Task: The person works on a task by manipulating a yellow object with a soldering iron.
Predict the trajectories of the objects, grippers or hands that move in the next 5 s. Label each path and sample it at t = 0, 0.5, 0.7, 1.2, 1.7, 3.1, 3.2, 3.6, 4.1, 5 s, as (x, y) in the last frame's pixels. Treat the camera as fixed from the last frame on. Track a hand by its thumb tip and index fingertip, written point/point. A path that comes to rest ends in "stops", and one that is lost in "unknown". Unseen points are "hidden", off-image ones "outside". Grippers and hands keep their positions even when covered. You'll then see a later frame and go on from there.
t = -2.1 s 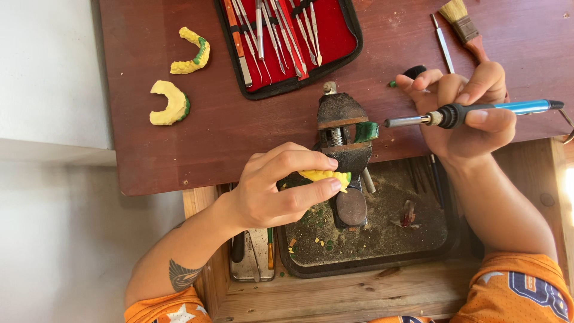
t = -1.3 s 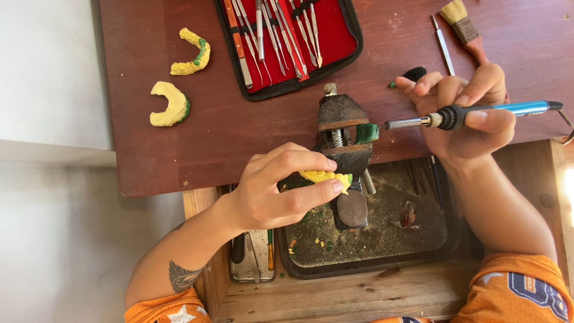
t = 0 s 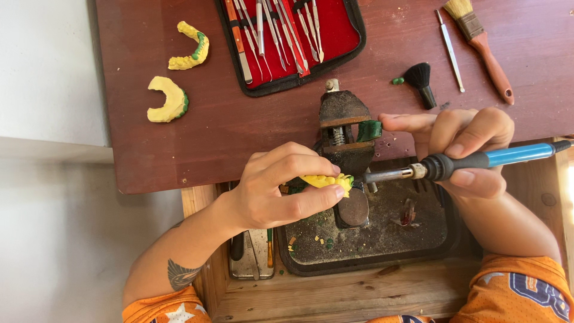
yellow dental cast with green wax: (328, 181) (329, 181) (329, 181) (329, 181) (329, 181) (329, 181) (329, 181) (332, 193) (334, 200) (334, 199)
left hand: (337, 189)/(340, 193) (337, 189)/(340, 193) (337, 189)/(340, 193) (336, 188)/(341, 193) (335, 188)/(340, 193) (337, 187)/(340, 192) (337, 188)/(341, 192) (315, 173)/(345, 209) (329, 188)/(343, 218) (318, 182)/(345, 214)

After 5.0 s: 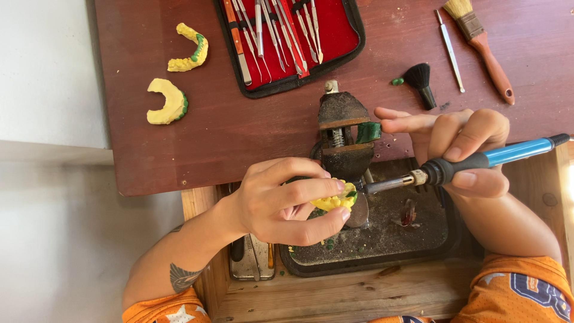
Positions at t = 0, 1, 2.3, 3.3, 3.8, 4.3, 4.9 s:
yellow dental cast with green wax: (334, 201) (334, 201) (318, 185) (332, 169) (332, 169) (333, 169) (327, 171)
blue soldering iron: (467, 164) (468, 163) (478, 122) (481, 114) stops
left hand: (317, 185)/(345, 217) (318, 182)/(345, 217) (318, 210)/(303, 175) (331, 189)/(335, 154) (332, 187)/(333, 152) (332, 187)/(334, 152) (314, 198)/(329, 146)
right hand: (458, 177)/(456, 159) (459, 176)/(457, 158) (481, 133)/(480, 111) (479, 120)/(474, 104) (478, 118)/(475, 104) stops

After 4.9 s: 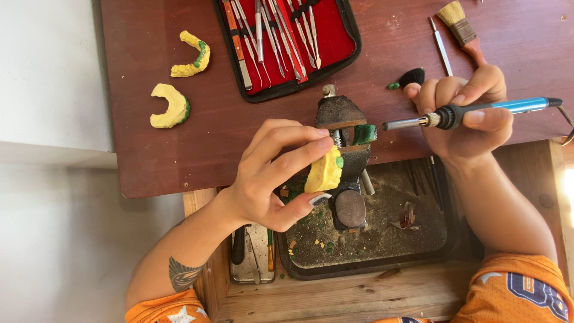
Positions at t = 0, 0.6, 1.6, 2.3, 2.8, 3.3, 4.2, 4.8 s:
yellow dental cast with green wax: (325, 170) (320, 191) stops
blue soldering iron: (473, 113) (467, 156) (452, 168) stops
left hand: (313, 196)/(327, 146) (291, 215)/(334, 167) (286, 218)/(335, 160) stops
right hand: (471, 116)/(465, 105) (458, 170)/(461, 149) (441, 183)/(445, 163) (440, 184)/(443, 163) (439, 184)/(441, 163) (442, 183)/(441, 159) stops

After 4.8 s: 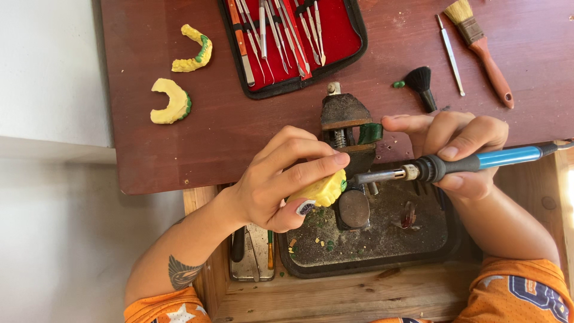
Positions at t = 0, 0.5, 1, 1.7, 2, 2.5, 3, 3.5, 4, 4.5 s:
yellow dental cast with green wax: (323, 188) (328, 183) (338, 171) (334, 172) (334, 172) (332, 171) (329, 185) stops
blue soldering iron: (458, 164) (483, 129) (481, 115) (480, 115) (480, 115) (480, 115) (484, 117) (464, 167) stops
left hand: (294, 219)/(341, 162) (319, 208)/(334, 159) (341, 191)/(343, 163) (342, 187)/(339, 166) (342, 187)/(339, 164) (332, 189)/(338, 162) (332, 203)/(334, 172) (338, 215)/(331, 173) (336, 214)/(333, 169) (336, 217)/(334, 169)
right hand: (446, 181)/(451, 158) (483, 139)/(478, 117) (479, 121)/(475, 103) (478, 120)/(471, 105) (479, 121)/(472, 105) (477, 121)/(473, 105) (486, 122)/(478, 106) (454, 182)/(462, 159) (451, 184)/(457, 160) (449, 182)/(457, 159)

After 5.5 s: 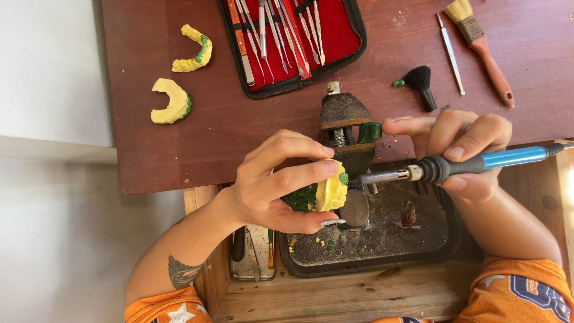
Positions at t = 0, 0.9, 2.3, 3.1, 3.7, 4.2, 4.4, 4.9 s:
blue soldering iron: (461, 165) (463, 164) (481, 114) (479, 114) (479, 115) (478, 115) (478, 115) (479, 120)
left hand: (337, 216)/(333, 170) (335, 216)/(333, 170) (333, 189)/(334, 170) stops
right hand: (450, 181)/(455, 158) (450, 179)/(457, 158) (478, 120)/(474, 103) (478, 118)/(471, 105) (477, 119)/(470, 106) (477, 118)/(470, 105) (478, 119)/(471, 106) (481, 124)/(471, 109)

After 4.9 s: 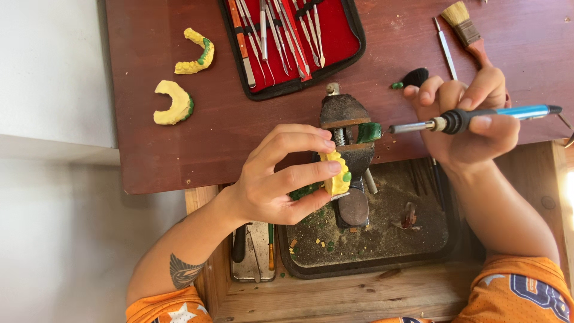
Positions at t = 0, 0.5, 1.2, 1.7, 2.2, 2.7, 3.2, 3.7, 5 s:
blue soldering iron: (476, 119) (462, 160) stops
right hand: (479, 124)/(469, 108) (451, 172)/(453, 155) (449, 176)/(454, 158) (448, 176)/(452, 158) (448, 173)/(454, 157) stops

